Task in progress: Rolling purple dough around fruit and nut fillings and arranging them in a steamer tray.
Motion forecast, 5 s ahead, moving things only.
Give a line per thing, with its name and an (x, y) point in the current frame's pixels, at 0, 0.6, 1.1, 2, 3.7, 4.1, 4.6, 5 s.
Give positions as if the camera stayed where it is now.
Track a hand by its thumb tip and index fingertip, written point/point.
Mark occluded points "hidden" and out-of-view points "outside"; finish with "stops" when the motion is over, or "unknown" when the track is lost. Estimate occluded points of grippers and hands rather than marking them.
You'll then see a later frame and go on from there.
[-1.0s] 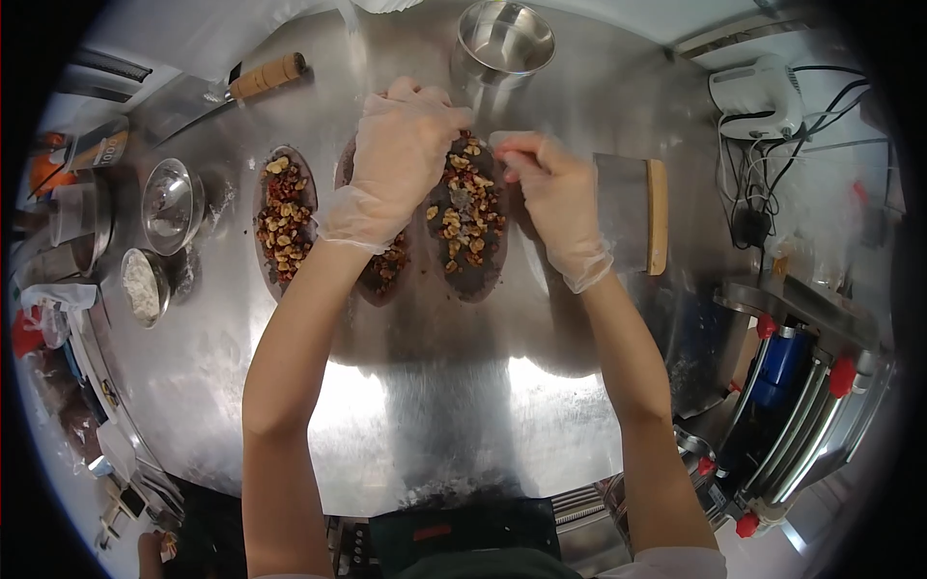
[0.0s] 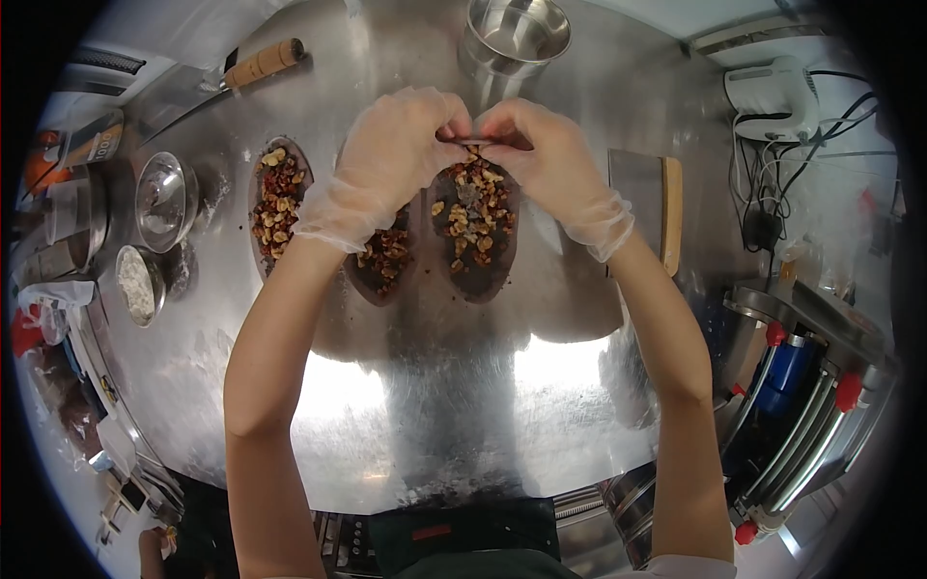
purple dough with fruit and nut filling: (475, 220) (477, 225) (477, 228) (484, 228) (486, 240) stops
left hand: (455, 153)/(456, 130) (455, 164)/(467, 141) (466, 172)/(471, 146) (472, 202)/(487, 170) (466, 229)/(490, 181) stops
right hand: (486, 149)/(484, 131) (484, 162)/(485, 140) (494, 180)/(489, 158) (497, 207)/(507, 165) (512, 246)/(512, 234) (492, 283)/(496, 262) (506, 286)/(504, 272) (527, 277)/(515, 254)

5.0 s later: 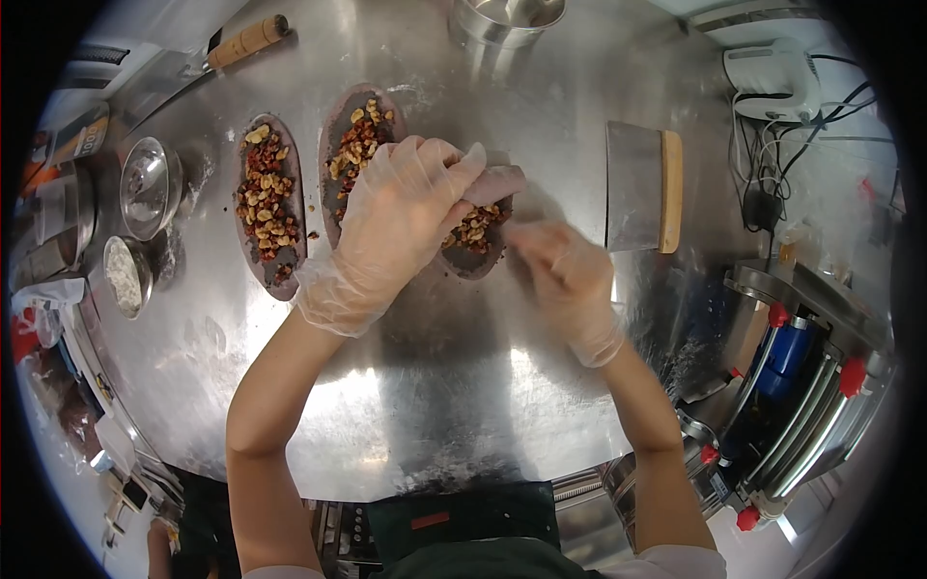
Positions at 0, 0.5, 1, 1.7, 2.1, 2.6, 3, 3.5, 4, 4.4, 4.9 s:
purple dough with fruit and nut filling: (479, 214) (478, 215) (480, 226) (490, 235) (487, 247) (479, 265) (480, 274) (473, 272) (496, 285) (542, 426) (627, 533)
left hand: (453, 204)/(484, 154) (448, 221)/(464, 154) (468, 274)/(480, 159) (483, 264)/(494, 188) (475, 284)/(477, 207) (484, 303)/(477, 231) (470, 308)/(444, 221) (439, 373)/(390, 337) (478, 331)/(476, 283) (532, 446)/(534, 407) (618, 540)/(625, 518)
right hand: (521, 251)/(508, 226) (491, 224)/(483, 172) (489, 246)/(477, 189) (491, 260)/(482, 193) (494, 273)/(479, 210) (497, 295)/(481, 234) (495, 302)/(485, 246) (481, 302)/(465, 240) (489, 312)/(496, 251) (555, 437)/(557, 398) (634, 545)/(641, 520)

